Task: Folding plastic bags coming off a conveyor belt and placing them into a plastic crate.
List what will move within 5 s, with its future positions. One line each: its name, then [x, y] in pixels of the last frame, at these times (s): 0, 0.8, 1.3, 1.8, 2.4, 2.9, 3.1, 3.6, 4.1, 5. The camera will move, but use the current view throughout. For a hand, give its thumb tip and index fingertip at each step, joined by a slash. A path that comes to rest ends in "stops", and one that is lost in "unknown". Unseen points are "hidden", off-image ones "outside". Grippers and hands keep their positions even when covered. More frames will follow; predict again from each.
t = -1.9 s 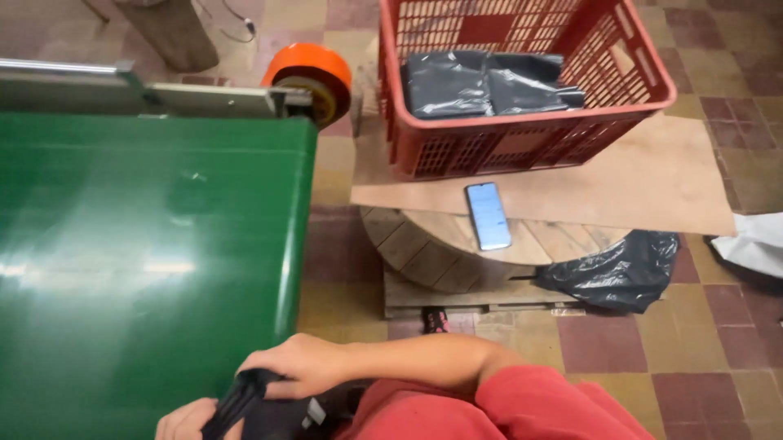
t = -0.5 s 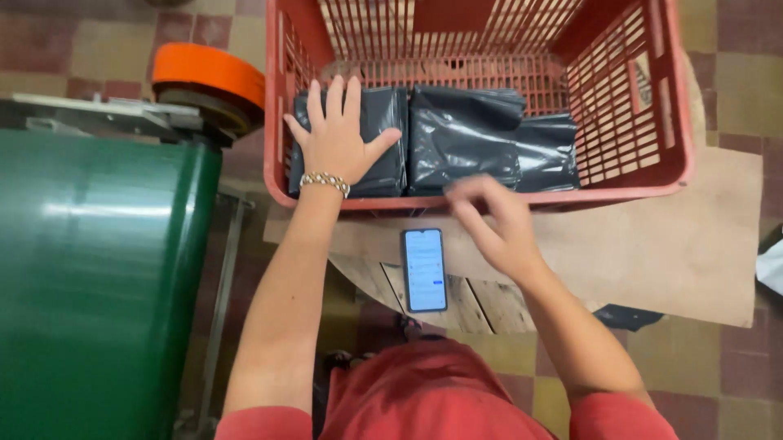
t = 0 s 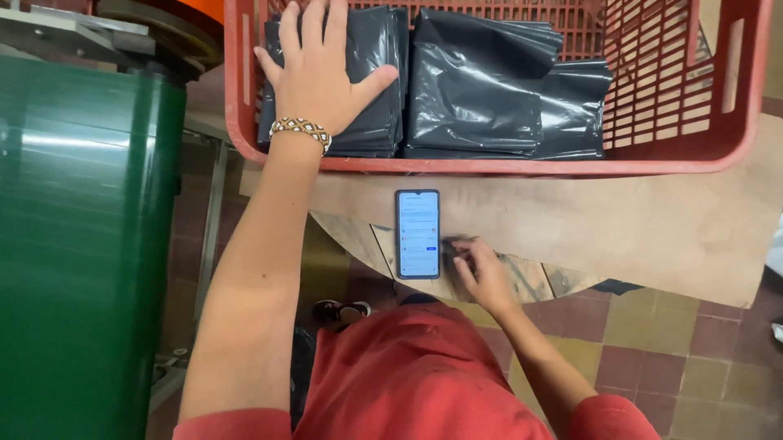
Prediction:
left hand: [392, 69]/outside [394, 70]/[343, 10] [395, 74]/[341, 11] [395, 75]/[341, 12] [247, 299]/[212, 265] [207, 391]/[202, 384] [173, 425]/[174, 418] unknown
right hand: [459, 258]/[455, 246] [452, 260]/[450, 242] [446, 264]/[442, 242] [449, 268]/[446, 246] [423, 308]/[423, 297] [325, 343]/[322, 339] [273, 366]/[269, 362] outside outside outside

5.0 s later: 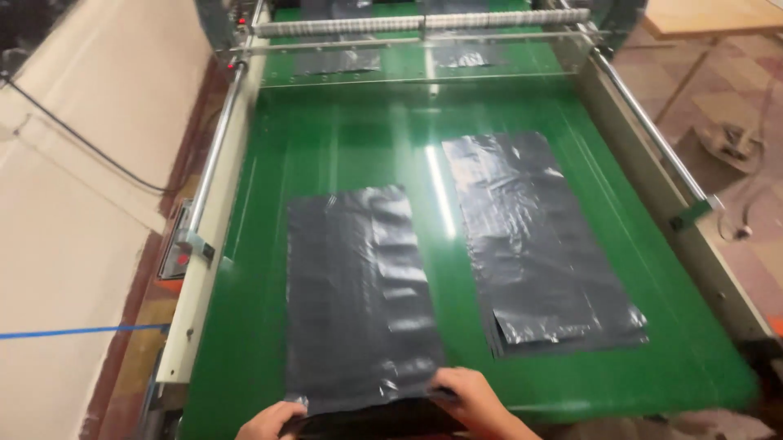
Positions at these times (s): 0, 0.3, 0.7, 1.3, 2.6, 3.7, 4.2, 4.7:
black plastic bag: [361, 299] [383, 313] [386, 287] [386, 284] [374, 323] [401, 330] [364, 345] [358, 336]
black plastic bag: [538, 238] [538, 238] [538, 238] [538, 238] [538, 238] [538, 238] [538, 238] [522, 230]
left hand: [295, 431]/[305, 410] [316, 305]/[314, 294] [328, 250]/[322, 245] [357, 251]/[344, 245] [364, 308]/[363, 278] [359, 292]/[371, 312] [415, 312]/[409, 292] [534, 327]/[531, 329]
right hand: [429, 398]/[434, 394] [446, 307]/[445, 301] [434, 242]/[435, 233] [420, 239]/[426, 228] [350, 309]/[360, 281] [411, 357]/[404, 349] [605, 320]/[607, 312] [607, 296]/[634, 299]

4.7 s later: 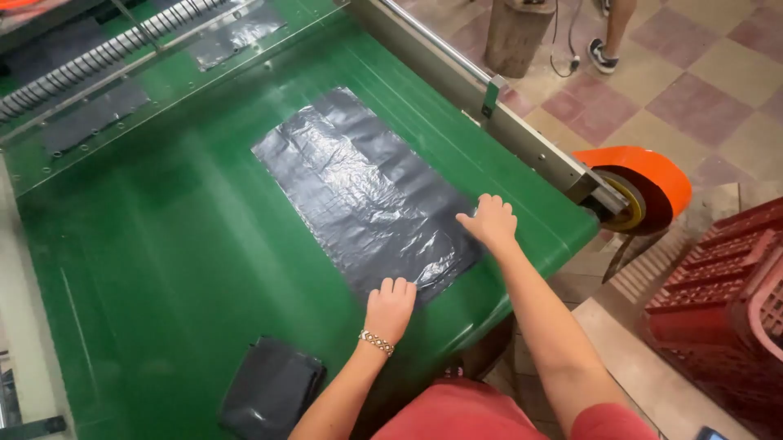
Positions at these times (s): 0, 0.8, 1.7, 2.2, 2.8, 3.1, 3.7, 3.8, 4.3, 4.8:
black plastic bag: [367, 196] [366, 201] [400, 265] [395, 263] [395, 277] [399, 285] [421, 286] [428, 267] [439, 264] [416, 303]
left hand: [406, 290]/[405, 293] [442, 318]/[402, 292] [315, 244]/[306, 240] [311, 237]/[288, 231] [292, 299]/[335, 278] [331, 302]/[312, 299] [430, 307]/[430, 314] [400, 246]/[419, 288] [408, 255]/[394, 257] [371, 323]/[359, 322]
right hand: [458, 218]/[482, 205] [452, 215]/[461, 193] [420, 199]/[430, 191] [390, 192]/[385, 165] [447, 236]/[436, 231] [464, 269]/[453, 268] [442, 333]/[422, 327] [449, 308]/[462, 318] [462, 271]/[463, 273] [422, 302]/[419, 257]

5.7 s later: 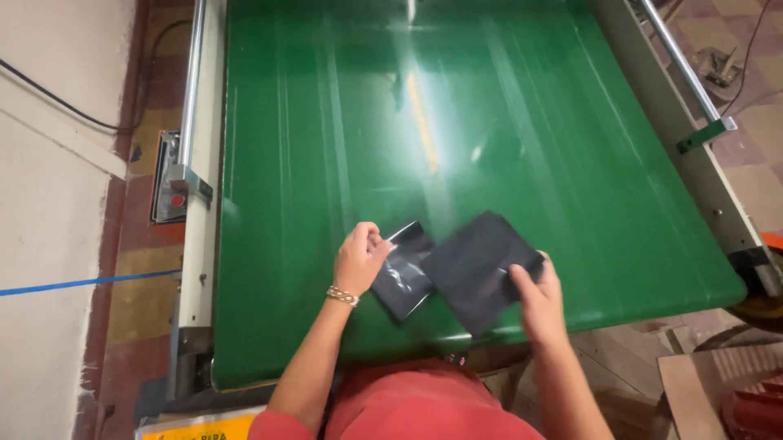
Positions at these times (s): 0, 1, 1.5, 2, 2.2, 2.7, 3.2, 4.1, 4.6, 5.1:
black plastic bag: [401, 269] [400, 265] [410, 270] [633, 392] outside outside outside hidden hidden hidden
black plastic bag: [482, 271] [410, 260] [417, 265] [645, 393] outside outside outside hidden hidden hidden
black plastic bag: hidden hidden hidden hidden hidden hidden hidden [365, 187] [369, 216] [361, 218]
left hand: [389, 243]/[376, 234] [401, 255]/[393, 224] [407, 241]/[393, 224] unknown
right hand: [516, 267]/[522, 257] [379, 304]/[403, 256] [388, 312]/[409, 257] [607, 356]/[595, 334] outside outside outside [464, 278]/[465, 261] [456, 249]/[456, 242] [423, 271]/[437, 248]

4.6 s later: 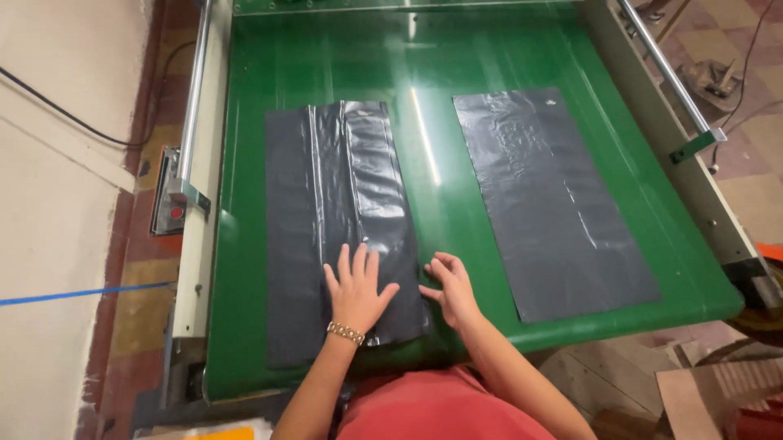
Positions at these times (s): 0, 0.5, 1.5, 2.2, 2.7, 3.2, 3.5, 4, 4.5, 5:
black plastic bag: [343, 232] [336, 235] [343, 214] [341, 207] [338, 231] [339, 228] [340, 232] [354, 248] [368, 243] [360, 246]
left hand: [395, 287]/[375, 257] [417, 339]/[405, 284] [279, 185]/[273, 179] [311, 174]/[308, 173] [252, 213]/[280, 215] [342, 224]/[327, 201] [341, 242]/[319, 210] [324, 292]/[318, 296] [345, 239]/[330, 248] [419, 257]/[406, 239]
right hand: [433, 263]/[435, 257] [402, 285]/[417, 262] [426, 162]/[403, 191] [368, 156]/[371, 144] [396, 227]/[387, 220] [331, 231]/[334, 199] [342, 231]/[353, 193] [347, 308]/[331, 277] [392, 250]/[387, 248] [597, 269]/[615, 261]

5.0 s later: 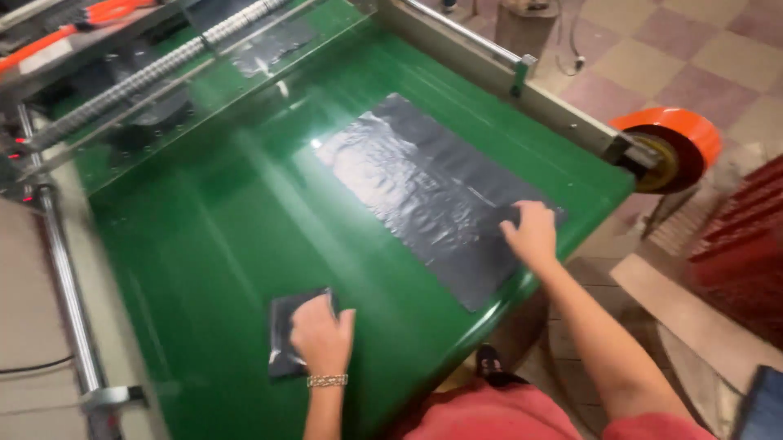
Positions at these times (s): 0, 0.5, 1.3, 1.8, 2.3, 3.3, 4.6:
black plastic bag: [431, 198] [430, 187] [441, 221] [435, 229] [450, 230] [455, 243] [327, 314]
left hand: [348, 315]/[326, 308] [512, 290]/[485, 269] [374, 193]/[365, 195] [395, 191]/[383, 190] [365, 231]/[400, 217] [448, 226]/[461, 240] [287, 323]/[270, 333]
right hand: [502, 227]/[513, 210] [535, 196]/[545, 192] [460, 116]/[456, 143] [436, 159]/[451, 144] [506, 182]/[497, 178] [487, 260]/[478, 260] [327, 316]/[333, 301]

